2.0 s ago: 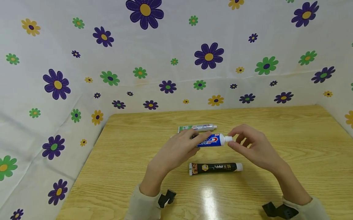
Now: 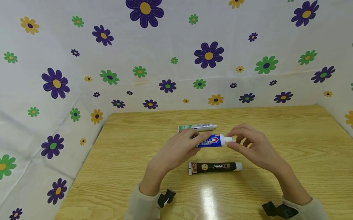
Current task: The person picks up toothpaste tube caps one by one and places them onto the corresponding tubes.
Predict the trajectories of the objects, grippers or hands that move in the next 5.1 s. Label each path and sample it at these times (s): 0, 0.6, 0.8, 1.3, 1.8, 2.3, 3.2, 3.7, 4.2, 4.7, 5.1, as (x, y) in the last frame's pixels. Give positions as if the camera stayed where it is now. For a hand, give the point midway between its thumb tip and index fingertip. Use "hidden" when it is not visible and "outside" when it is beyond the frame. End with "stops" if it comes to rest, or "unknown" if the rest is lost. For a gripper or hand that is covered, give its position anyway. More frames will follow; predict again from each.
blue and green toothpaste tube: (204, 142) (204, 143) (205, 142) (204, 143) (204, 143) (205, 143) (202, 143) (203, 141) (204, 138) (205, 135) (207, 134)
left hand: (199, 140) (199, 141) (200, 141) (200, 141) (200, 141) (200, 142) (199, 143) (200, 138) (202, 136) (200, 132) (201, 133)
right hand: (220, 139) (220, 140) (220, 140) (220, 140) (221, 140) (220, 138) (218, 143) (222, 143) (224, 141) (225, 138) (226, 135)

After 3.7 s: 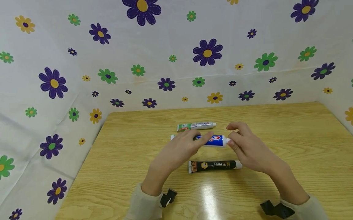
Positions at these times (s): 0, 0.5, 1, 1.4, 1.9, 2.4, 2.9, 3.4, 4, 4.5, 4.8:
blue and green toothpaste tube: (202, 140) (203, 137) (204, 133) (206, 132) (205, 133) (211, 132) (211, 134) (210, 138) (211, 146) stops
small white toothpaste cap: (228, 141) (231, 139) (232, 135) (232, 133) (232, 133) (239, 130) (242, 128) (238, 136) (235, 146) stops
left hand: (199, 137) (201, 135) (199, 131) (200, 131) (196, 129) (190, 132) (188, 137) (187, 139) (189, 145) (187, 147) (186, 146)
right hand: (221, 141) (224, 140) (224, 137) (225, 133) (226, 134) (232, 131) (232, 129) (229, 136) (226, 146) stops

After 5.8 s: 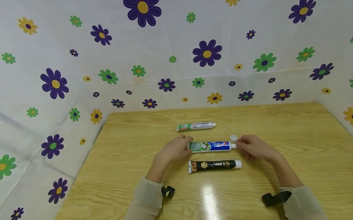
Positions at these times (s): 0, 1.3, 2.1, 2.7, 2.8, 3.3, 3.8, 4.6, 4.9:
small silver and green toothpaste tube: (196, 126) (196, 127) (196, 129) (198, 122) (200, 124) (205, 133) (207, 137) (207, 140) (207, 140)
wide white toothpaste cap: (233, 138) (233, 138) (236, 134) (236, 129) (235, 129) (235, 130) (233, 134) (229, 137) (230, 137)
left hand: (186, 143) (185, 123) (188, 128) (190, 124) (191, 125) (195, 134) (195, 138) stops
right hand: (226, 142) (222, 137) (224, 132) (222, 127) (221, 127) (220, 129) (219, 134) (216, 137) (217, 138)

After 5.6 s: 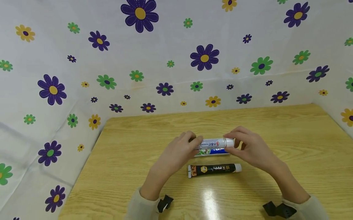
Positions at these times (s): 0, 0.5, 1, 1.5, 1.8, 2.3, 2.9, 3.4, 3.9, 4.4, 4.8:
right hand: (217, 142) (219, 142) (220, 141) (218, 140) (217, 138) (220, 138) (223, 138) (222, 142) (221, 140) (220, 138) (221, 134)

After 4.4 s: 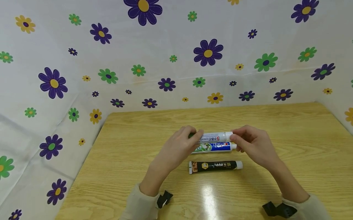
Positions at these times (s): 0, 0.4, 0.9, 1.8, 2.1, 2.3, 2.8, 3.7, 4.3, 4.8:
right hand: (222, 135) (224, 131) (225, 136) (224, 136) (223, 136) (223, 136) (222, 137) (222, 141) (219, 142) (219, 141)

